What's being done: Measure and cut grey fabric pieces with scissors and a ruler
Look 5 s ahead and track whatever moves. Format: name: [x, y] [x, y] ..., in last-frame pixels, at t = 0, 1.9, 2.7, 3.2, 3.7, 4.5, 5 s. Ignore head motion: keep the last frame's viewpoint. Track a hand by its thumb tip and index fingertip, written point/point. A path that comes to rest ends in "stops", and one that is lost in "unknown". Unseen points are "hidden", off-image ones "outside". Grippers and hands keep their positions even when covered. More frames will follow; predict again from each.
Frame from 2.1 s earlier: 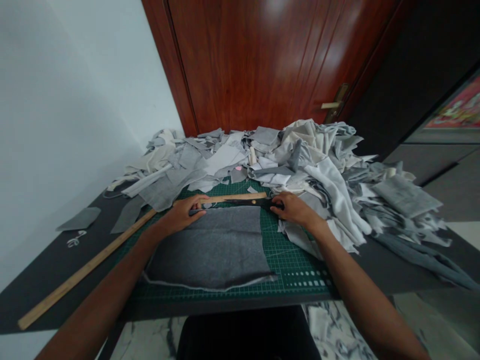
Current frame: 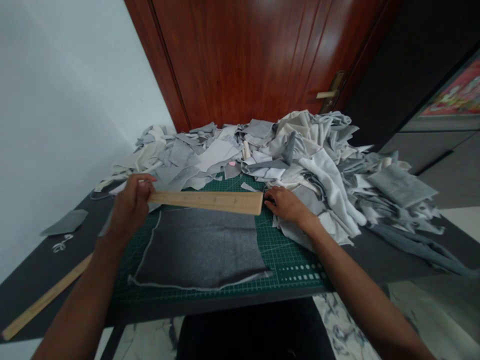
short wooden ruler: [204, 201] [207, 184] stops
black tailor's scissors: [269, 200] [254, 195] [251, 173] [236, 203] [248, 194] [243, 213] [247, 204]
dark grey rectangular fabric piece: [202, 249] [202, 249] [231, 251] [243, 249] [241, 248] [237, 248] [235, 246]
left hand: [149, 183]/[156, 183] [166, 206]/[152, 223] [214, 208]/[209, 207] [217, 199]/[219, 208] [213, 199]/[215, 204] [208, 197]/[214, 202] [205, 195]/[211, 203]
right hand: [266, 203]/[265, 201] [277, 207]/[272, 197] [259, 202]/[255, 205] [253, 228]/[258, 228] [258, 217]/[263, 209] [265, 228]/[268, 232] [254, 232]/[263, 226]

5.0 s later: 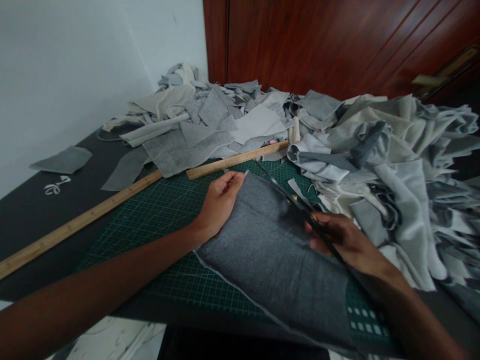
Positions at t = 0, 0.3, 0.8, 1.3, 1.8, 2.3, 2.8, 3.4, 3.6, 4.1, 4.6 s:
black tailor's scissors: [297, 202] [311, 189] [302, 195] [300, 196] [298, 196] [293, 197] [286, 200] [292, 197] [294, 197] [291, 199] [290, 198]
dark grey rectangular fabric piece: [275, 257] [276, 255] [274, 257] [274, 256] [274, 259] [269, 261] [265, 259] [266, 256] [266, 256] [266, 255] [269, 258]
right hand: [306, 247]/[313, 238] [322, 226]/[323, 213] [324, 226]/[322, 213] [323, 227]/[321, 215] [322, 227]/[319, 215] [316, 230]/[316, 222] [316, 231]/[310, 228] [316, 229]/[319, 232] [317, 229]/[319, 231] [318, 229]/[319, 232] [315, 228]/[314, 230]

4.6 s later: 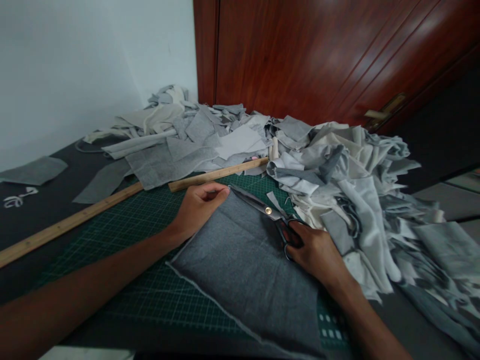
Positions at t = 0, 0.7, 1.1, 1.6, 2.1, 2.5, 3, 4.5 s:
right hand: [291, 239]/[290, 241] [289, 242]/[291, 244] [287, 242]/[289, 245] [289, 243]/[289, 244] [292, 240]/[292, 245] [286, 242]/[289, 243] [285, 244]/[287, 245] [283, 246]/[284, 246]

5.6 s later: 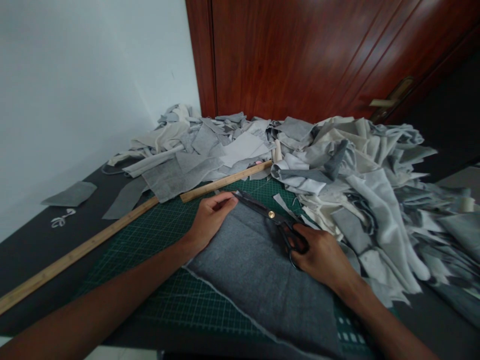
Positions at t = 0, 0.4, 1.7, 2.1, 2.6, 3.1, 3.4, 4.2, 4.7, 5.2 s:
dark grey rectangular fabric piece: [260, 277] [260, 275] [260, 273] [259, 273] [259, 272] [259, 273] [258, 271] [259, 270] [256, 265] [256, 266]
right hand: [296, 245]/[297, 247] [296, 244]/[296, 246] [296, 243]/[295, 246] [299, 244]/[297, 247] [296, 244]/[295, 245] [296, 244]/[296, 248] [294, 246]/[295, 249] [299, 239]/[303, 240] [302, 237]/[303, 236] [304, 236]/[302, 235]

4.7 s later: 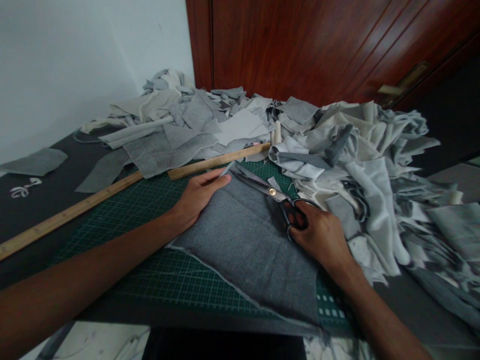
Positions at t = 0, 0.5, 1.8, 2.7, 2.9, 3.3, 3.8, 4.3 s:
left hand: [233, 178]/[236, 175] [227, 172]/[228, 180] [227, 176]/[228, 183] [227, 174]/[227, 175] [228, 176]/[229, 175] [228, 175]/[227, 179] stops

